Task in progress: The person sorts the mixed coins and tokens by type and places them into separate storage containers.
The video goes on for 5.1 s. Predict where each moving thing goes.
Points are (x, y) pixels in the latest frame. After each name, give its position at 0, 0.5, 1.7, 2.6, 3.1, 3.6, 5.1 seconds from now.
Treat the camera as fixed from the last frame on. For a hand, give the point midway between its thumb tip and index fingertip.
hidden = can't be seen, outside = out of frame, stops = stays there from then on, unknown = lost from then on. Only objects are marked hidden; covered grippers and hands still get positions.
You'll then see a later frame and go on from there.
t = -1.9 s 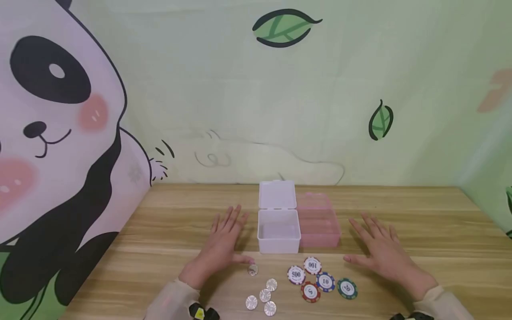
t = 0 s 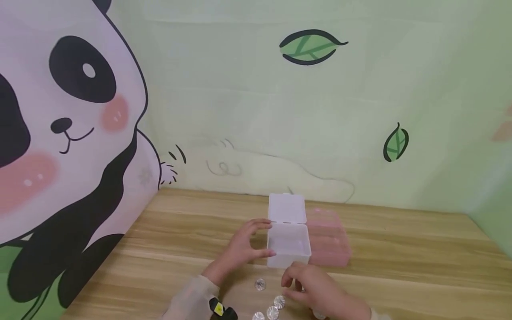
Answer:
silver coin: (279, 301) (279, 301) (280, 301) (280, 289) (282, 257) (281, 242) hidden
right hand: (278, 281) (272, 288) (272, 292) (273, 279) (276, 249) (276, 234) (272, 243)

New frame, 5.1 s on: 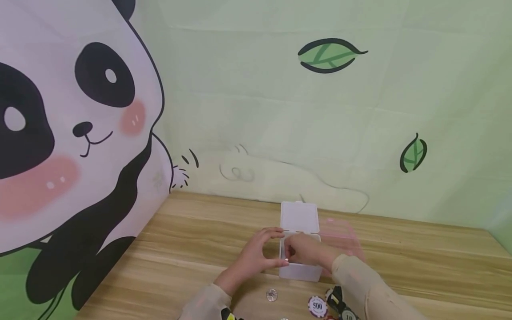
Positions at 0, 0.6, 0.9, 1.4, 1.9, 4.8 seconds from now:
right hand: (283, 251) (286, 248) (289, 242) (290, 242) (287, 266) unknown

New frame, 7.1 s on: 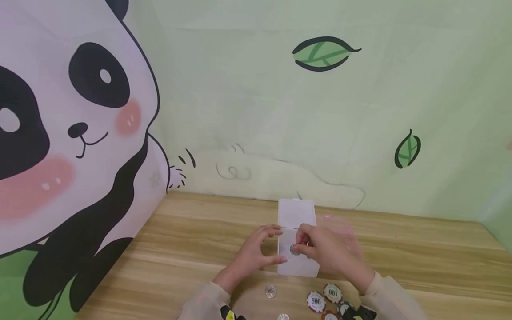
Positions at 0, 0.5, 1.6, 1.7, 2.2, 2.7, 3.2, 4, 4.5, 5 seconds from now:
right hand: (290, 241) (286, 240) (285, 247) (286, 247) (286, 246) (286, 244) (284, 244) (283, 244) (280, 263) (276, 283)

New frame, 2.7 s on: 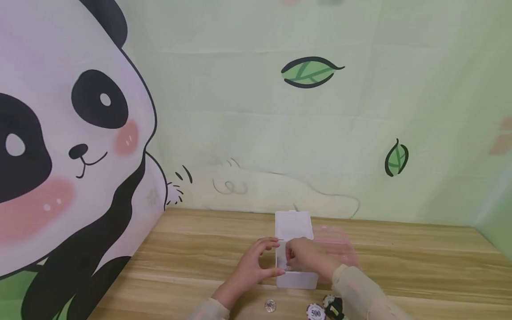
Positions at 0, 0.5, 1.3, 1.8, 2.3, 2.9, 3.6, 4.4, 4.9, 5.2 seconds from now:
right hand: (283, 255) (281, 255) (280, 254) (277, 273) (274, 294) (272, 308) (276, 316) stops

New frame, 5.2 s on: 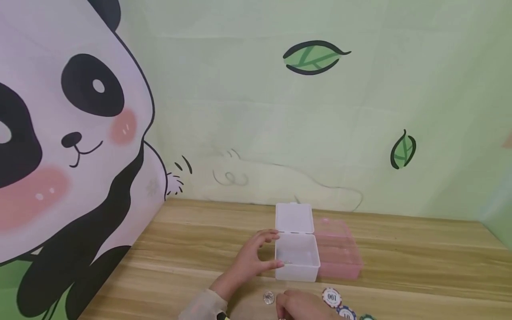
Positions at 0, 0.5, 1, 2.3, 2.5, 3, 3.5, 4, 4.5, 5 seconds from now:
silver coin: hidden hidden hidden (289, 304) (291, 297) (297, 272) (294, 256) (290, 259) hidden hidden
right hand: (277, 311) (277, 310) (276, 308) (283, 291) (285, 283) (290, 260) (288, 246) stops

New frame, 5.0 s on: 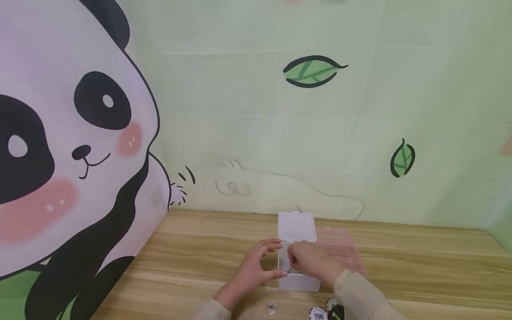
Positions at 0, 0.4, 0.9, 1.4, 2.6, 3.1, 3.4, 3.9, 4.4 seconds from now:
right hand: (289, 256) (290, 256) (289, 256) (290, 255) (285, 259) (272, 290) (268, 311) outside outside

